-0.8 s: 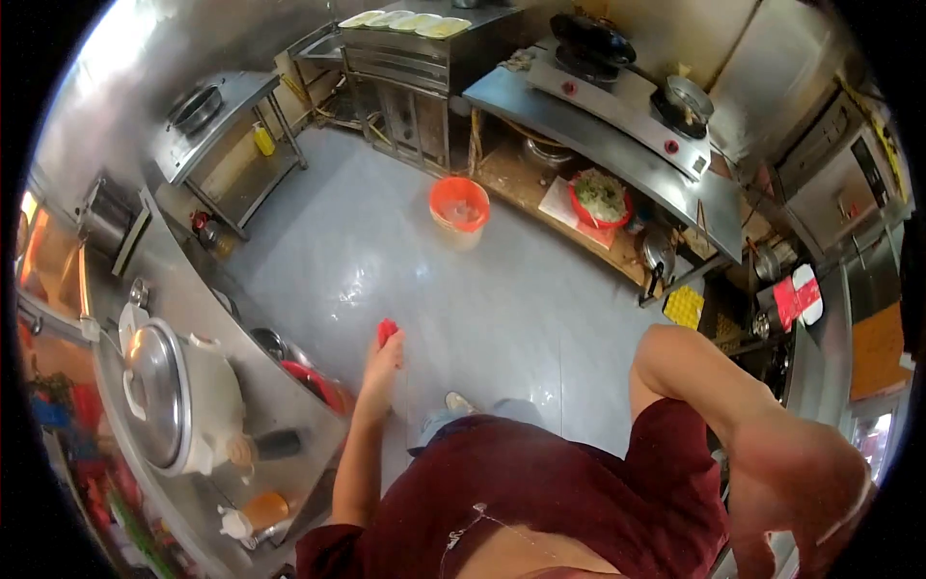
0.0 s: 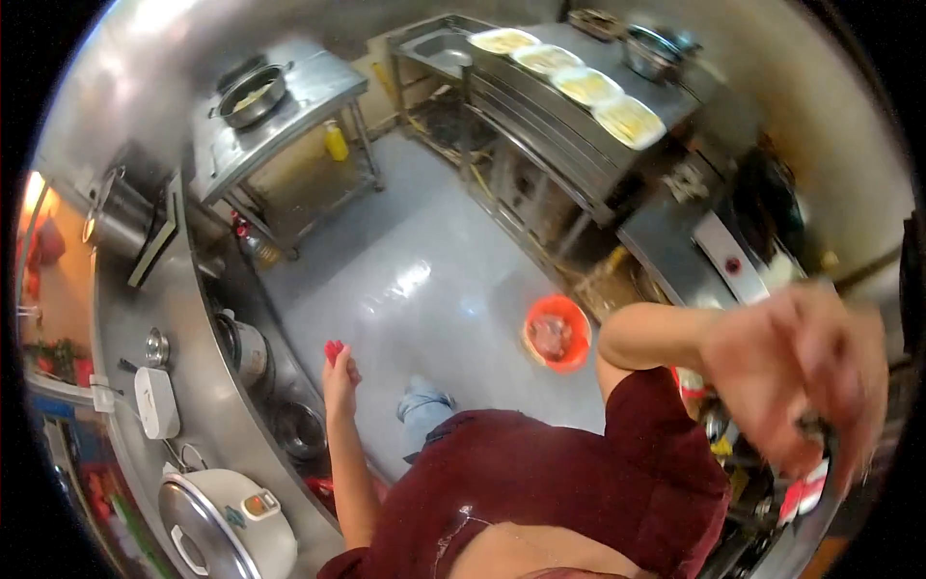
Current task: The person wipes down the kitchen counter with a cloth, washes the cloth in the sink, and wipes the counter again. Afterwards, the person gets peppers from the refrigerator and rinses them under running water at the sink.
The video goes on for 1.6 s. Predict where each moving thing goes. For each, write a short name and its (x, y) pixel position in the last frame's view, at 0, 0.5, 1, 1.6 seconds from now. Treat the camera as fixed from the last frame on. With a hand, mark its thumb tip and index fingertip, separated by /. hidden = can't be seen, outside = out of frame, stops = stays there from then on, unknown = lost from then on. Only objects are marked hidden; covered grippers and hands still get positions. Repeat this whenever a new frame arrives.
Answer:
bunch of red chili peppers: (333, 350) (342, 86) (417, 15) (447, 20)
left hand: (346, 346)/(344, 355) (354, 86)/(351, 92) (426, 14)/(425, 18) (451, 19)/(447, 20)
right hand: (799, 482)/(817, 483) (485, 81)/(488, 81) outside (479, 7)/(480, 11)

